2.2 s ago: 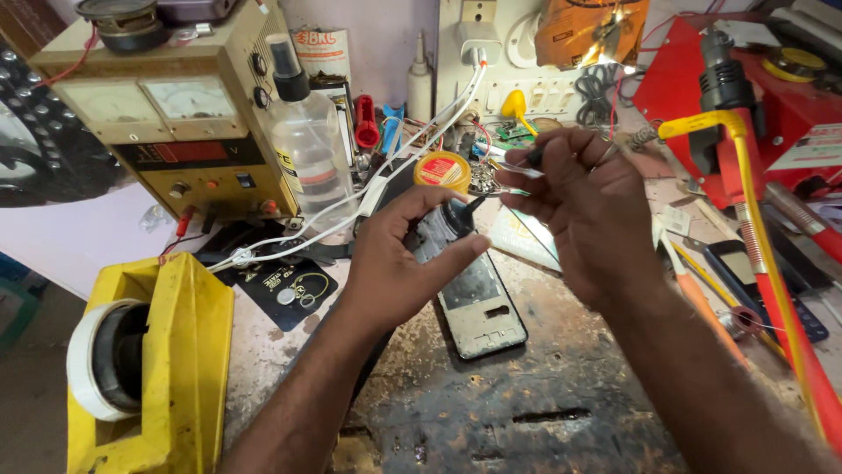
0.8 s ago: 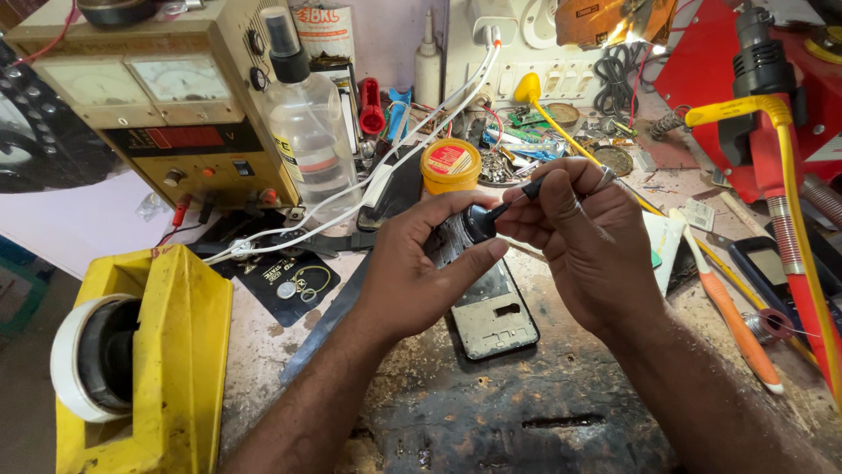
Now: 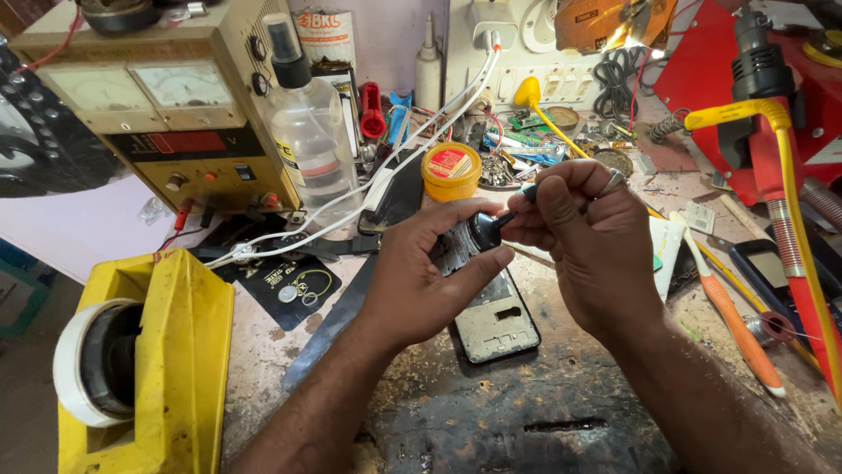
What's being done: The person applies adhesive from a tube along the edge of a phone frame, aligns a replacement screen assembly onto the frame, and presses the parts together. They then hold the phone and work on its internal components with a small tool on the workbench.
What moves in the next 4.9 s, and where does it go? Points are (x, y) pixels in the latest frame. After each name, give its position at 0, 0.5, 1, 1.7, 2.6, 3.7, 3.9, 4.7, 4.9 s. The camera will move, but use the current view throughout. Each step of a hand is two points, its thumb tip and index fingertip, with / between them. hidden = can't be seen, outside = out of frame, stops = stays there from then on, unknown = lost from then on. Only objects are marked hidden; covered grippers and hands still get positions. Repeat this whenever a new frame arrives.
glue tube with green and white label: (455, 246) (453, 242) (451, 242) (463, 250) hidden (341, 272) stops
small black tube cap: (530, 194) (495, 217) (494, 223) hidden hidden hidden hidden hidden hidden
black and grey phone frame: (489, 304) (489, 304) (489, 304) (489, 304) (489, 304) (473, 269) (476, 253) (445, 242) (447, 244)
replacement screen with green backing: (657, 263) (657, 263) (657, 263) (657, 263) (657, 263) (657, 263) (657, 263) (577, 236) (577, 232)
left hand: (506, 261)/(496, 213) (500, 253)/(478, 193) (486, 256)/(460, 213) (475, 262)/(473, 227) (417, 245)/(389, 197) (377, 190)/(456, 194) (347, 193)/(446, 180) (334, 194)/(428, 177) (343, 190)/(436, 180)
right hand: (554, 185)/(544, 185) (510, 223)/(498, 208) (507, 228)/(506, 216) (498, 228)/(517, 252) (558, 256)/(601, 202) (535, 194)/(505, 193) (554, 181)/(508, 184) (576, 242)/(600, 200) (571, 242)/(586, 206)

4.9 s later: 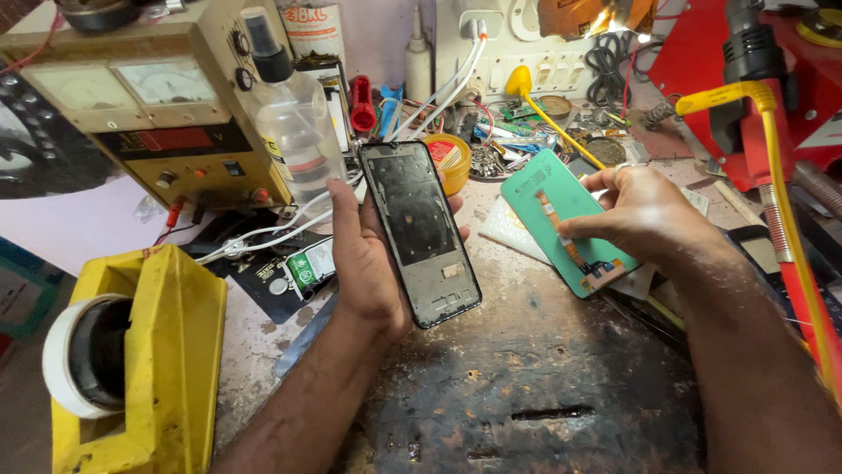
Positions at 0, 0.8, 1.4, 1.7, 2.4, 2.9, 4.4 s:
black and grey phone frame: (418, 233) (404, 203) (384, 187) (387, 192) (387, 191) (439, 224) (437, 206)
replacement screen with green backing: (568, 221) (594, 140) (529, 186) (504, 201) (500, 219) (499, 234) (494, 250)
left hand: (327, 183)/(422, 171) (365, 167)/(380, 140) (348, 163)/(331, 121) (354, 165)/(341, 118) (345, 160)/(342, 129) (414, 189)/(386, 140) (436, 219)/(437, 173)
right hand: (563, 231)/(579, 195) (572, 167)/(596, 111) (531, 226)/(546, 159) (514, 243)/(523, 175) (507, 259)/(510, 193) (499, 263)/(499, 194) (459, 285)/(465, 197)

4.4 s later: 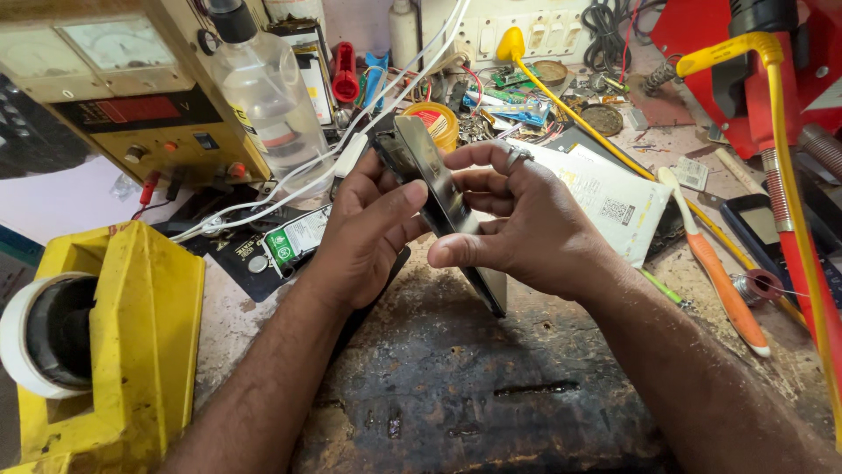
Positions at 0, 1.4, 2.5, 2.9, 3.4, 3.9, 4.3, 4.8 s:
black and grey phone frame: (401, 169) (330, 182) hidden hidden hidden hidden hidden hidden
replacement screen with green backing: (450, 211) (347, 157) (393, 163) (428, 163) (433, 157) (446, 159) (448, 164) (389, 177)
left hand: (414, 189)/(417, 140) (310, 155)/(311, 86) (338, 132)/(343, 92) (382, 144)/(387, 116) (373, 141)/(380, 121) (393, 170)/(376, 161) (395, 172)/(385, 161) (356, 139)/(327, 132)
right hand: (439, 258)/(448, 167) (447, 210)/(426, 200) (456, 197)/(462, 192) (481, 180)/(487, 166) (491, 166)/(499, 157) (513, 153)/(530, 132) (513, 146)/(525, 133) (466, 212)/(475, 205)

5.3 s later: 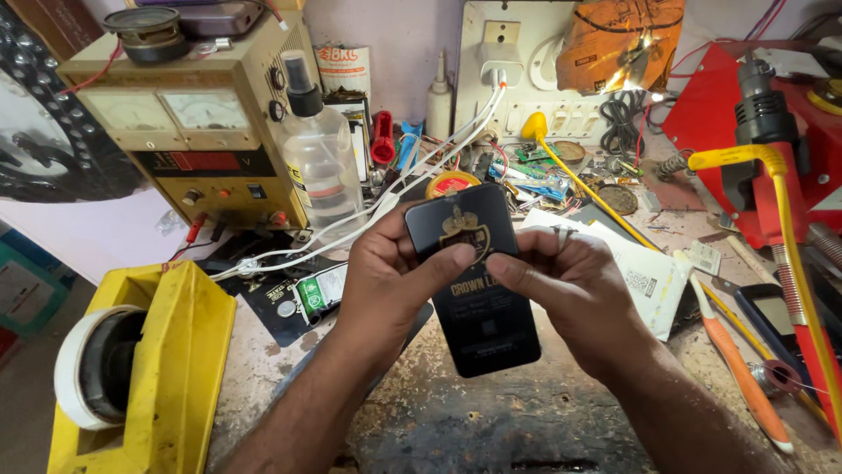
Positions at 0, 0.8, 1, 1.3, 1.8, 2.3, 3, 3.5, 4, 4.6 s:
replacement screen with green backing: (474, 280) (485, 304) (484, 308) (483, 310) (485, 310) (490, 309) (490, 313) (498, 263) (478, 252) (458, 205)
left hand: (462, 251)/(455, 217) (477, 263)/(486, 240) (476, 264)/(487, 242) (476, 263)/(489, 244) (476, 259)/(489, 248) (469, 252)/(488, 252) (475, 256)/(495, 249) (492, 277)/(497, 253) (473, 255)/(477, 239) (468, 270)/(433, 174)
right hand: (497, 268)/(486, 256) (522, 256)/(518, 238) (525, 258)/(519, 238) (523, 257)/(516, 239) (524, 252)/(515, 234) (528, 254)/(520, 233) (524, 262)/(522, 237) (530, 245)/(538, 188) (498, 275)/(511, 226) (505, 267)/(496, 257)

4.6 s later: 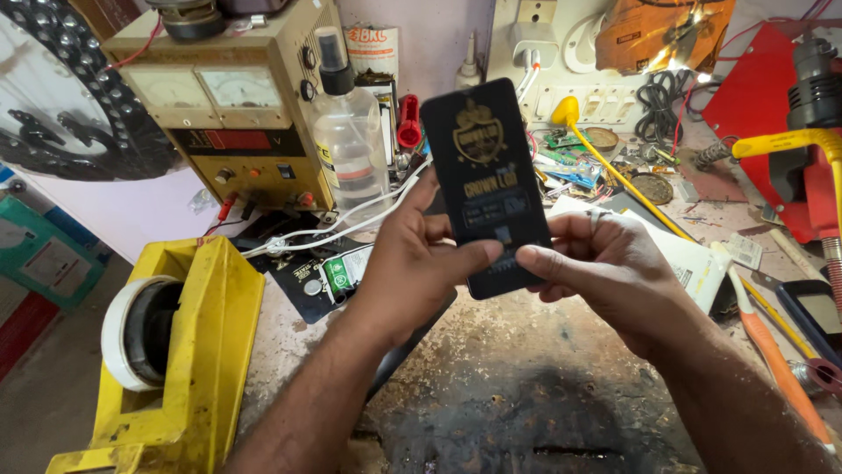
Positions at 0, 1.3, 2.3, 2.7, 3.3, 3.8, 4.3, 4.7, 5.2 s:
black and grey phone frame: hidden hidden hidden (442, 229) (532, 298) (521, 328) (527, 331) (529, 330) (538, 330)
replacement screen with green backing: (487, 188) (445, 168) (464, 164) (496, 238) hidden hidden hidden hidden hidden
white envelope with gold print: (664, 257) (597, 249) (526, 373) stops
left hand: (495, 253)/(462, 156) (460, 212)/(423, 156) (462, 203)/(462, 190) (470, 257)/(470, 223) (425, 204)/(435, 194) (481, 369)/(496, 259) (483, 367)/(498, 251) (481, 366)/(491, 255) (488, 376)/(505, 231)
right hand: (533, 253)/(523, 243) (582, 305)/(619, 217) (524, 242)/(518, 242) (576, 250)/(512, 240) (555, 354)/(590, 256) (536, 377)/(560, 273) (578, 387)/(603, 288) (577, 391)/(590, 279) (599, 387)/(592, 277)

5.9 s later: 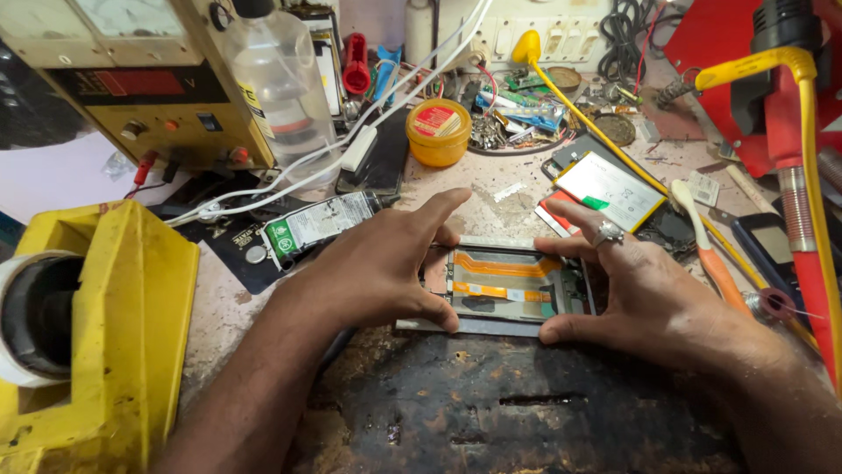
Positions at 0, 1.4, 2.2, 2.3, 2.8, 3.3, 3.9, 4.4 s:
black and grey phone frame: (500, 283) (482, 269) (472, 269) (471, 268) (470, 267) (465, 265) (467, 269) (475, 267)
right hand: (547, 335)/(549, 201) (480, 309)/(467, 278) (495, 297)/(467, 280) (498, 296)/(464, 278) (497, 292)/(465, 277) (487, 298)/(464, 284) (496, 298)/(457, 287) (506, 291)/(463, 286)

